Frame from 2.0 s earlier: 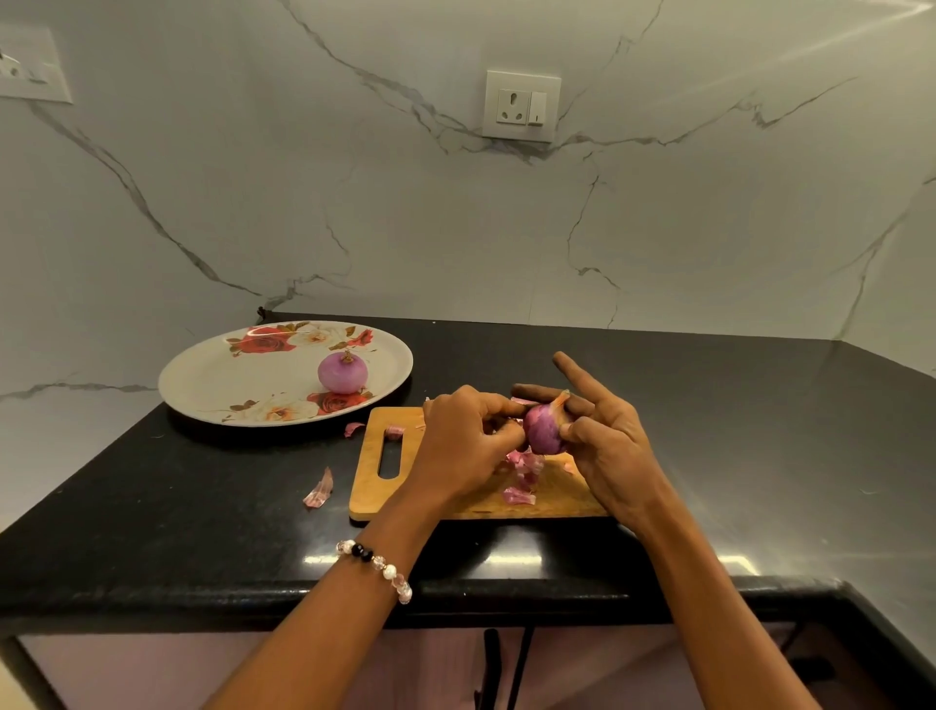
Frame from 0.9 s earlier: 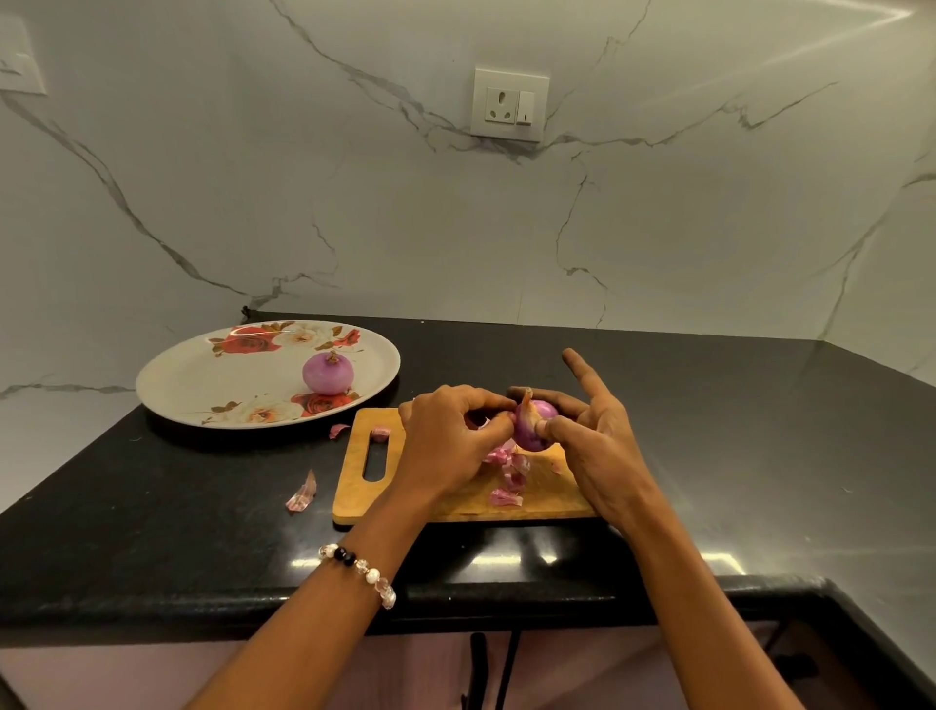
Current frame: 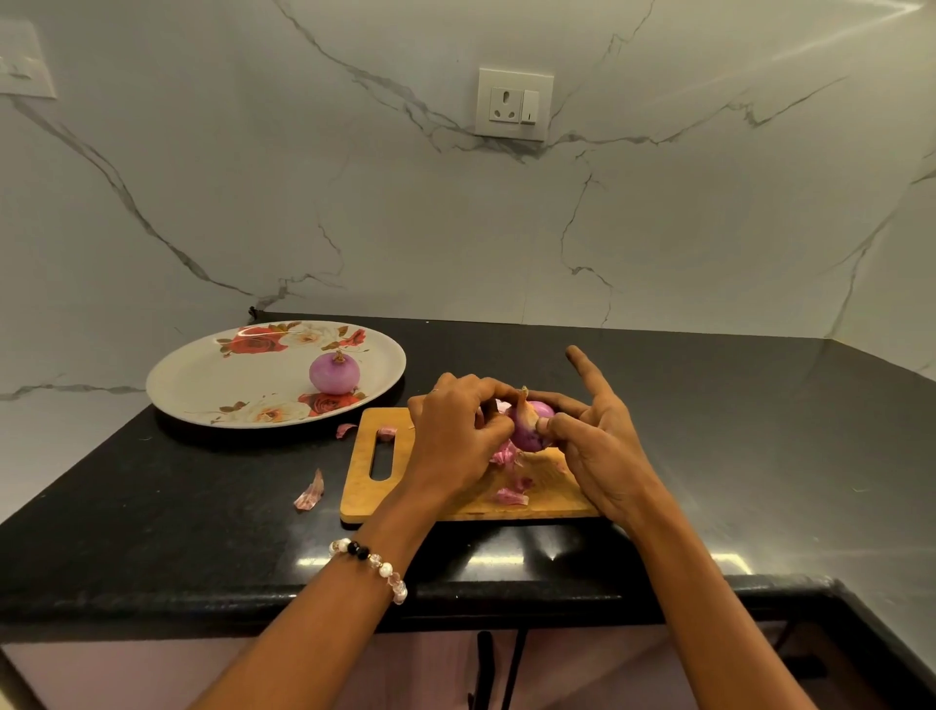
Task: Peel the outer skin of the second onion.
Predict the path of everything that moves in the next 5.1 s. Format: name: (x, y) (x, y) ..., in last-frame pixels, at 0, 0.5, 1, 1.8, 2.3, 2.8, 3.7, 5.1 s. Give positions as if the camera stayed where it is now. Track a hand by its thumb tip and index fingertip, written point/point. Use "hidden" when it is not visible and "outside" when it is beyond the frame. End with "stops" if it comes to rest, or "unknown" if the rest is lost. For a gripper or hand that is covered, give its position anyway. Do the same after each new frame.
small red onion: (531, 425) (542, 413) (547, 412) (543, 415) (569, 412) (556, 409) (542, 406) (536, 407)
left hand: (512, 407)/(517, 393) (499, 392)/(507, 391) (487, 405)/(515, 393) (511, 402)/(508, 406) (502, 398)/(515, 390) (546, 405)/(535, 377) (519, 400)/(520, 378) (511, 398)/(511, 370)
right hand: (530, 417)/(563, 347) (554, 406)/(573, 344) (559, 402)/(579, 346) (555, 407)/(572, 348) (589, 403)/(579, 347) (573, 410)/(557, 375) (559, 410)/(547, 381) (536, 415)/(547, 366)

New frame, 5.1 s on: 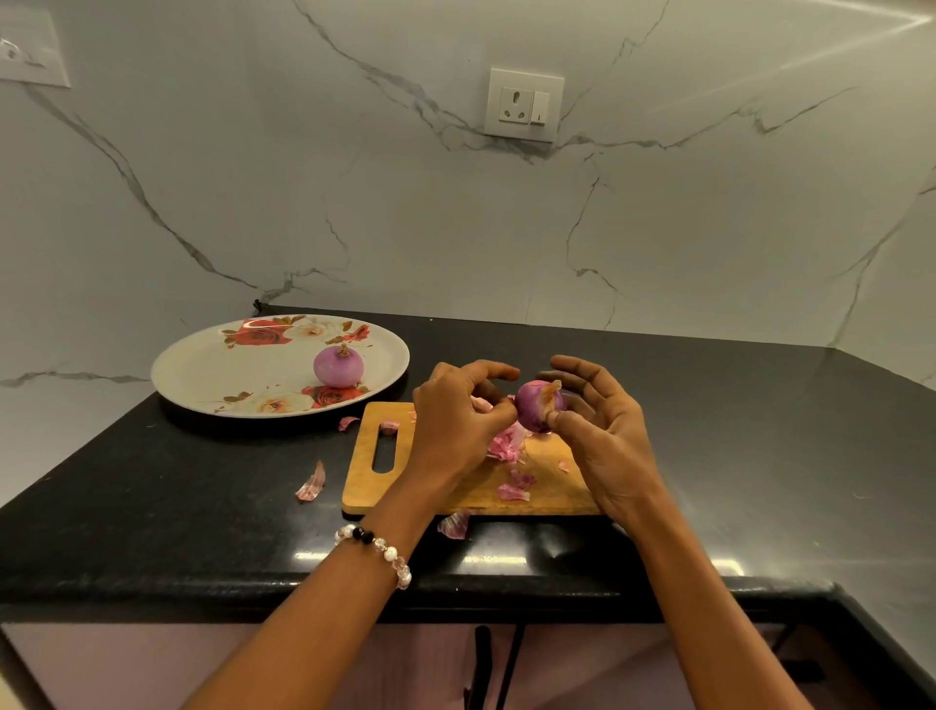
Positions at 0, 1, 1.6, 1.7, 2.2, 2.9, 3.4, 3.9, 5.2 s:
small red onion: (540, 405) (573, 398) (535, 401) (537, 399) (543, 409) (550, 404) (551, 405) (548, 407) (544, 416)
left hand: (516, 396)/(516, 368) (523, 388)/(520, 388) (555, 409)/(530, 373) (554, 409)/(530, 373) (541, 410)/(532, 374) (503, 390)/(509, 374) (550, 403)/(528, 391) (526, 408)/(514, 416) (529, 411)/(522, 420)
right hand: (540, 413)/(552, 365) (592, 398)/(569, 370) (555, 405)/(544, 373) (548, 409)/(545, 371) (538, 429)/(545, 373) (549, 418)/(557, 363) (555, 409)/(566, 360) (547, 415)/(565, 355) (557, 420)/(556, 354)

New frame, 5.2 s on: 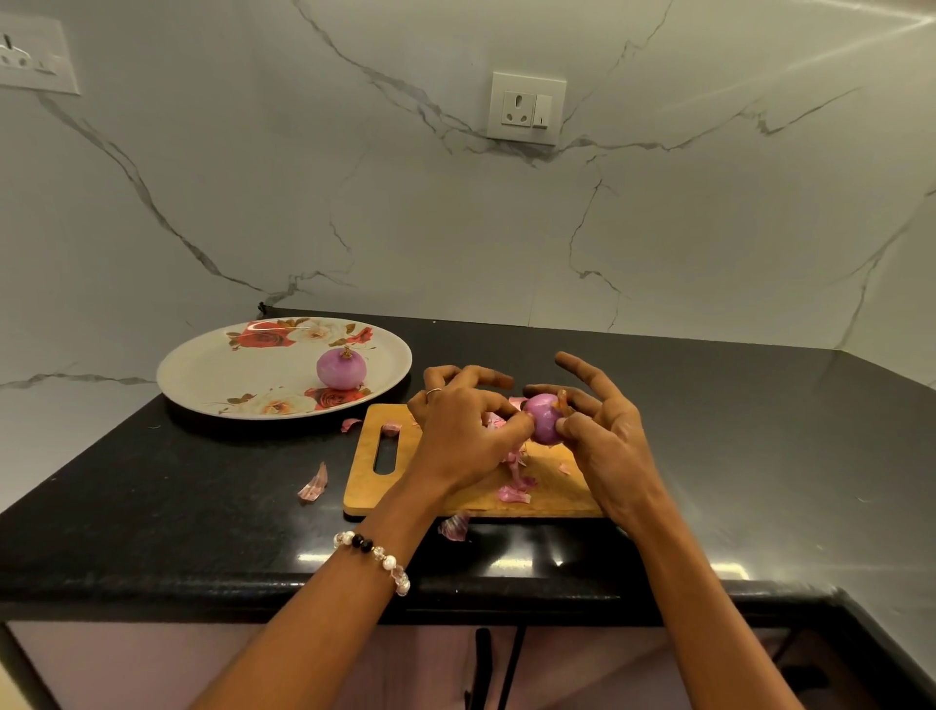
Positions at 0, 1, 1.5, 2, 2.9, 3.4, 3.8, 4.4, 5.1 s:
small red onion: (546, 419) (550, 406) (546, 408) (542, 415) (547, 410) (569, 400) (556, 412) (545, 417) (545, 416)
left hand: (530, 413)/(523, 422) (537, 410)/(529, 399) (527, 406)/(520, 406) (531, 415)/(524, 406) (529, 400)/(515, 406) (499, 392)/(492, 401) (526, 392)/(508, 393) (518, 403)/(515, 400) (525, 404)/(518, 410)
right hand: (558, 422)/(557, 357) (561, 403)/(569, 358) (552, 404)/(563, 358) (545, 407)/(562, 358) (549, 405)/(570, 358) (586, 397)/(580, 361) (567, 412)/(579, 363) (545, 416)/(571, 356) (546, 416)/(572, 354)

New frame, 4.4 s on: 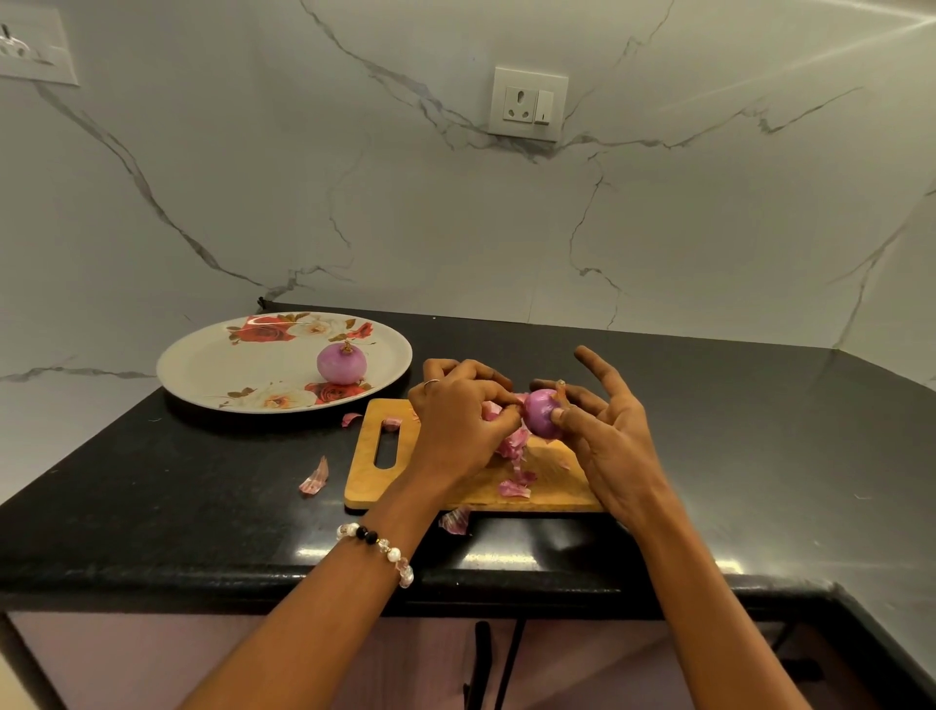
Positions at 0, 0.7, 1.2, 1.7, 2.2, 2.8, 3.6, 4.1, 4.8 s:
left hand: (518, 398)/(516, 395) (526, 400)/(519, 405) (511, 402)/(513, 408) (521, 400)/(519, 398) (527, 405)/(523, 401) (515, 401)/(513, 404) (519, 404)/(509, 406) (507, 392)/(497, 393) (537, 394)/(530, 385)
right hand: (545, 411)/(572, 352) (547, 412)/(573, 350) (541, 421)/(567, 348) (545, 408)/(569, 346) (546, 407)/(573, 347) (546, 414)/(566, 347) (539, 414)/(569, 343) (550, 409)/(582, 340) (558, 402)/(591, 339)

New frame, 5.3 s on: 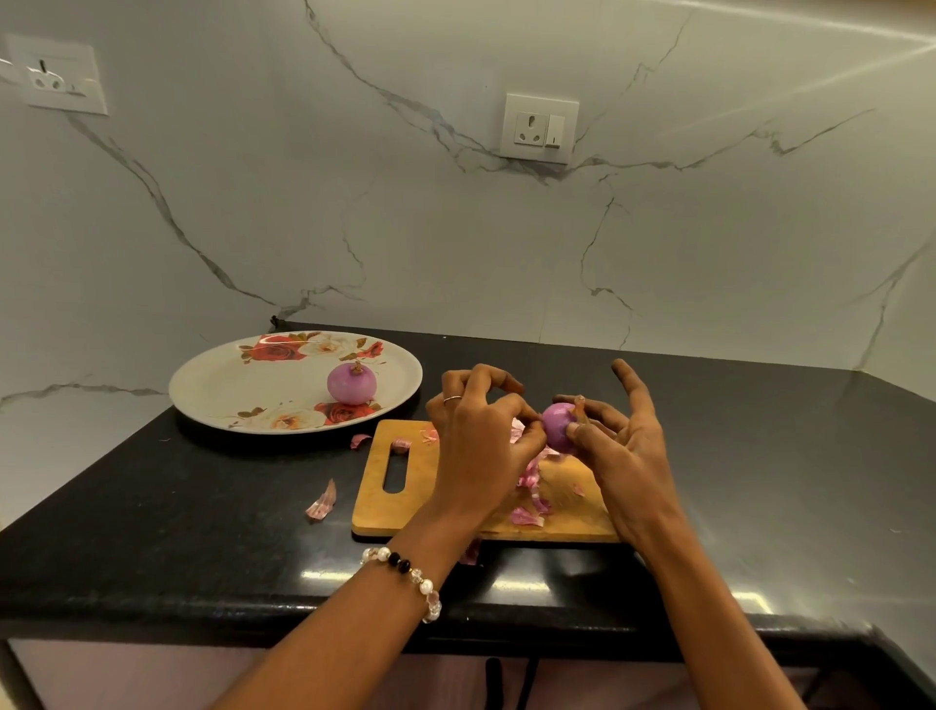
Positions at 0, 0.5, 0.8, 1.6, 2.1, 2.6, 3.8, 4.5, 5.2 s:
small red onion: (563, 426) (561, 426) (576, 423) (579, 421) (557, 406) (558, 419) (559, 431) (552, 436) (563, 425)
left hand: (541, 420)/(531, 422) (536, 413)/(525, 418) (523, 403)/(510, 413) (586, 433)/(567, 382) (555, 406)/(545, 356) (548, 409)/(537, 389) (543, 407)/(534, 397) (539, 413)/(530, 417) (545, 405)/(538, 396)
right hand: (566, 427)/(612, 359) (563, 424)/(616, 360) (587, 424)/(626, 366) (583, 420)/(614, 374) (559, 427)/(589, 360) (538, 447)/(559, 386) (534, 454)/(553, 391) (525, 462)/(546, 399) (539, 447)/(561, 389)

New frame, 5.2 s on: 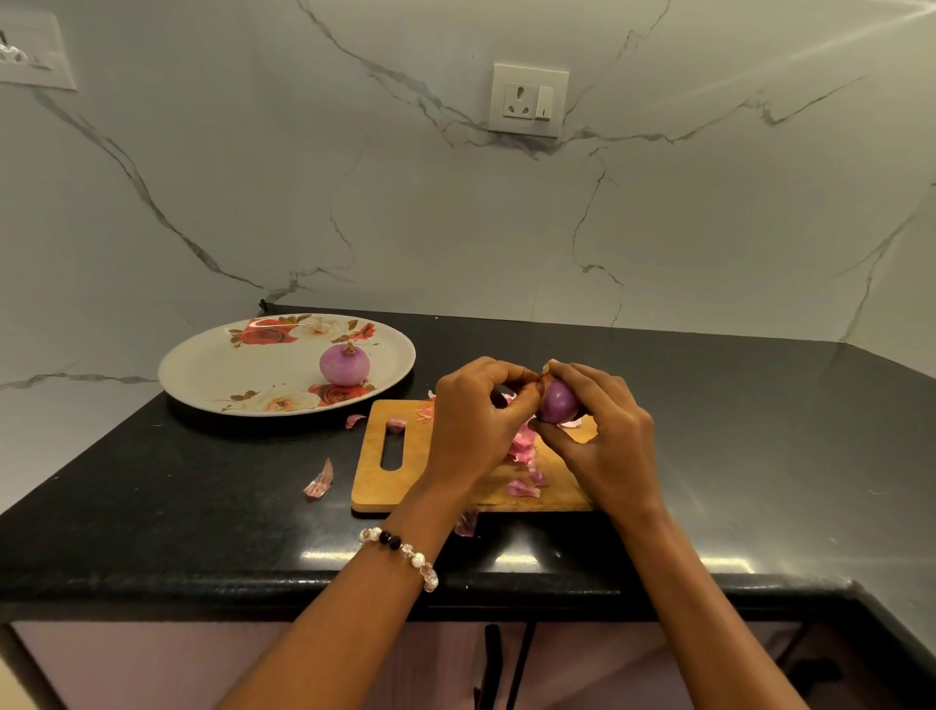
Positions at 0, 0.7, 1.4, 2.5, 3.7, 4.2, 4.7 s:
left hand: (539, 380)/(531, 371) (526, 379)/(518, 376) (530, 370)/(524, 359) (519, 368)/(520, 367) (518, 366)/(522, 367) (522, 364)/(521, 365) (510, 357)/(517, 366)

